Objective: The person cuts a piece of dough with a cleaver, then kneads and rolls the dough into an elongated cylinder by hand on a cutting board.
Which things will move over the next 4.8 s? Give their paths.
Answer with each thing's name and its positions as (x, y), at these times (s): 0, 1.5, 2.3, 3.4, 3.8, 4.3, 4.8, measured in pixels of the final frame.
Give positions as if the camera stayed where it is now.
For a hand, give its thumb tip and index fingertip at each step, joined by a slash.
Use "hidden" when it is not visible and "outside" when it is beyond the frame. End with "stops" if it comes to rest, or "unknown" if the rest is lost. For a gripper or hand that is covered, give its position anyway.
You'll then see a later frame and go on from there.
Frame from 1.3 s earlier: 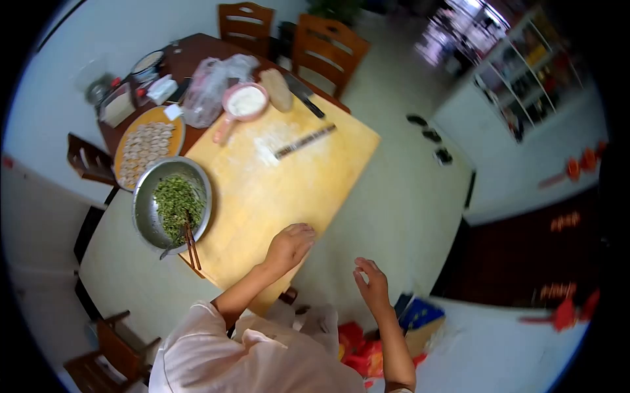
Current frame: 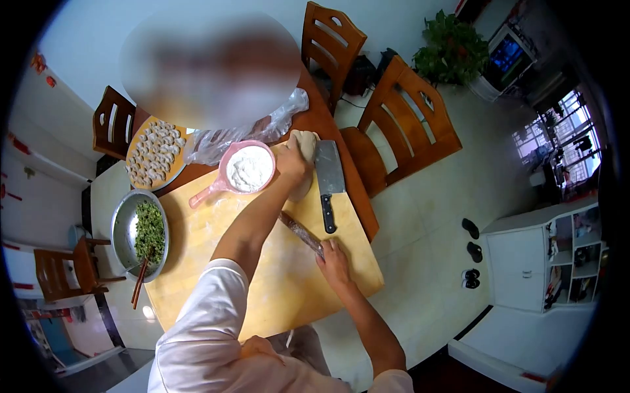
large lump of dough: (303, 162) (305, 155) (305, 180) (174, 334) (159, 315) (186, 301) (169, 328)
cleaver with black handle: (330, 179) (352, 187) (322, 179) (315, 182) stops
dark wooden rolling pin: (302, 234) (285, 238) stops
left hand: (305, 159)/(292, 133) (311, 163)/(286, 137) (278, 190)/(298, 181) (229, 329)/(188, 308) (204, 310)/(191, 300) (208, 279)/(192, 270) (211, 322)/(195, 308)
right hand: (318, 256)/(323, 244) (362, 225)/(368, 203) (330, 221)/(333, 195) (201, 316)/(193, 303) (184, 312)/(181, 298) (186, 261)/(188, 255) (195, 322)/(190, 311)

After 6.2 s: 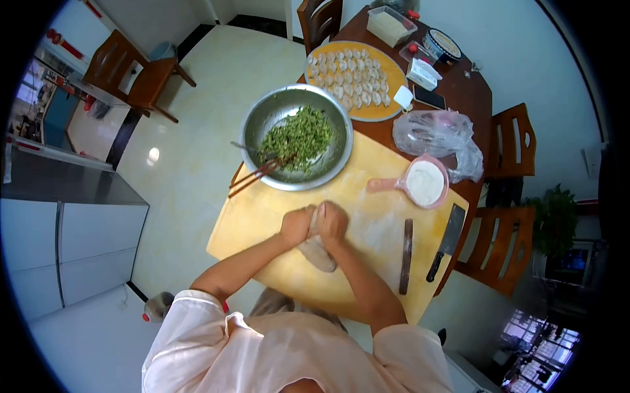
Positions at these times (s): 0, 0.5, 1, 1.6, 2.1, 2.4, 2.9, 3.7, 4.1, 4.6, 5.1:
large lump of dough: (316, 241) (310, 263) (320, 239) (334, 265) (334, 245) (335, 235) (328, 266) (323, 255) (318, 237) (315, 237) (322, 244)
left hand: (316, 229)/(312, 208) (304, 270)/(309, 247) (317, 232)/(313, 213) (323, 286)/(306, 250) (331, 246)/(332, 222) (335, 231)/(330, 214) (323, 284)/(321, 253) (323, 267)/(319, 240) (309, 247)/(309, 221) (316, 243)/(309, 221) (319, 252)/(323, 232)
right hand: (321, 204)/(323, 209) (303, 265)/(307, 253) (320, 209)/(320, 208) (342, 253)/(344, 242) (327, 228)/(331, 223) (336, 200)/(339, 207) (326, 265)/(325, 257) (328, 248)/(331, 239) (317, 226)/(318, 219) (314, 215)/(320, 217) (328, 238)/(329, 230)

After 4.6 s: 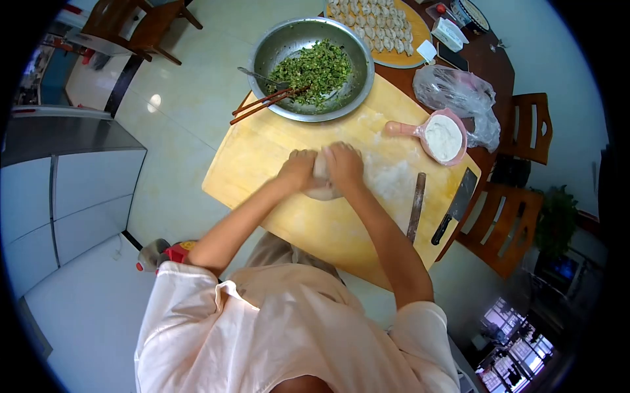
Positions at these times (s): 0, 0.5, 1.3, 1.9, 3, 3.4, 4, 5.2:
large lump of dough: (323, 177) (329, 187) (334, 208) (333, 176) (337, 205) (337, 208) (333, 205) (329, 198)
cleaver with black handle: (459, 202) (459, 202) (459, 202) (459, 202) (460, 203) (465, 202) (343, 239) (344, 209)
left hand: (323, 184)/(318, 159) (326, 194)/(333, 171) (320, 220)/(325, 188) (330, 179)/(317, 161) (333, 226)/(344, 199) (341, 224)/(346, 207) (336, 222)/(343, 211) (328, 221)/(336, 215)
right hand: (324, 151)/(331, 156) (339, 179)/(339, 170) (327, 202)/(330, 192) (322, 150)/(326, 150) (442, 231)/(455, 230) (452, 226)/(461, 224) (327, 283)/(340, 276) (332, 243)/(341, 241)

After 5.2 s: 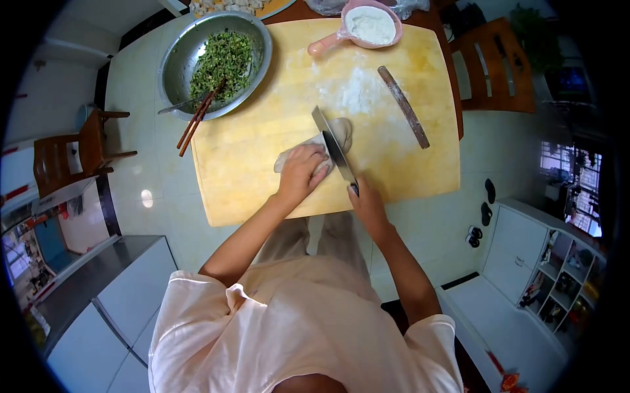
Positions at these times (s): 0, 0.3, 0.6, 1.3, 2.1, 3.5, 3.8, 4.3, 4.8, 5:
large lump of dough: (311, 149) (311, 156) (283, 156) (430, 49) (425, 47) stops
small piece of dough: hidden hidden (336, 134) (342, 132) (348, 131) (339, 138) (309, 142) (319, 147) (302, 133) (310, 133)
cleaver with black handle: (335, 149) (321, 140) (351, 138) (442, 109) stops
left hand: (324, 170)/(325, 158) (329, 176)/(318, 132) (287, 158)/(272, 129) (441, 46)/(419, 28) (343, 148)/(337, 120) (340, 135)/(336, 122) (314, 148)/(312, 133) (323, 149)/(319, 137) (300, 140)/(296, 135) (309, 138)/(299, 128)
right hand: (347, 187)/(354, 180) (332, 177)/(341, 175) (362, 185)/(365, 181) (444, 148)/(449, 133) (375, 131)/(372, 120) (346, 121)/(344, 123) (315, 127)/(315, 122) (318, 123)/(317, 124) (300, 113)/(300, 114) (310, 98)/(305, 106)

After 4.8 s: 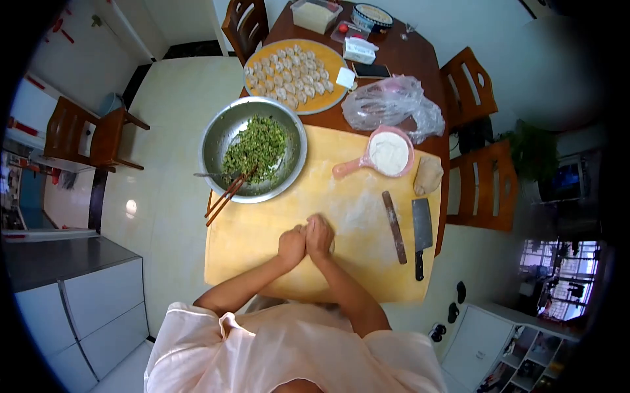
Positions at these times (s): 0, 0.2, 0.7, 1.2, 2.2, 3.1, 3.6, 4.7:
small piece of dough: (309, 238) (315, 237) (310, 250) (326, 237) (319, 252) (382, 253) (382, 251) (327, 265)
dark wooden rolling pin: (395, 227) (395, 227) (395, 227) (395, 227) (394, 224) (407, 220) stops
left hand: (304, 240)/(302, 234) (312, 240)/(306, 230) (312, 253)/(311, 239) (320, 235)/(319, 229) (316, 255)/(312, 241) (375, 257)/(376, 248) (374, 253)/(374, 243) (325, 274)/(319, 265)
right hand: (311, 219)/(310, 219) (322, 207)/(315, 211) (314, 242)/(315, 242) (332, 216)/(327, 224) (385, 239)/(394, 230) (387, 244)/(387, 241) (391, 240)/(388, 241) (345, 248)/(346, 236)

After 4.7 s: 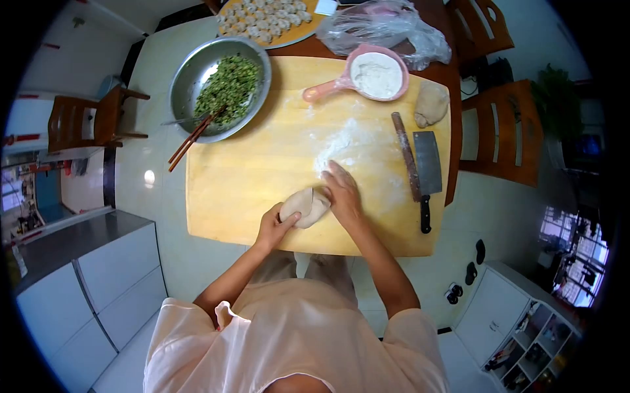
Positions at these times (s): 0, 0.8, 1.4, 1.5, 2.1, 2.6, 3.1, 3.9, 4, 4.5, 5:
small piece of dough: (305, 207) (299, 178) (294, 184) (298, 174) (287, 193) (295, 176) (297, 205) (307, 186) (309, 180) (306, 183) (269, 208)
left hand: (301, 218)/(297, 208) (296, 173)/(295, 171) (292, 191)/(292, 178) (291, 177)/(290, 171) (286, 202)/(286, 191) (294, 179)/(288, 173) (292, 207)/(299, 187) (303, 185)/(312, 171) (303, 183)/(309, 165) (304, 188)/(311, 171) (270, 212)/(274, 193)
right hand: (326, 188)/(328, 173) (298, 153)/(302, 155) (296, 169)/(296, 165) (298, 155)/(297, 152) (289, 179)/(288, 177) (296, 141)/(296, 147) (299, 205)/(303, 197) (307, 183)/(316, 172) (312, 173)/(319, 165) (308, 181)/(317, 169) (316, 186)/(319, 167)

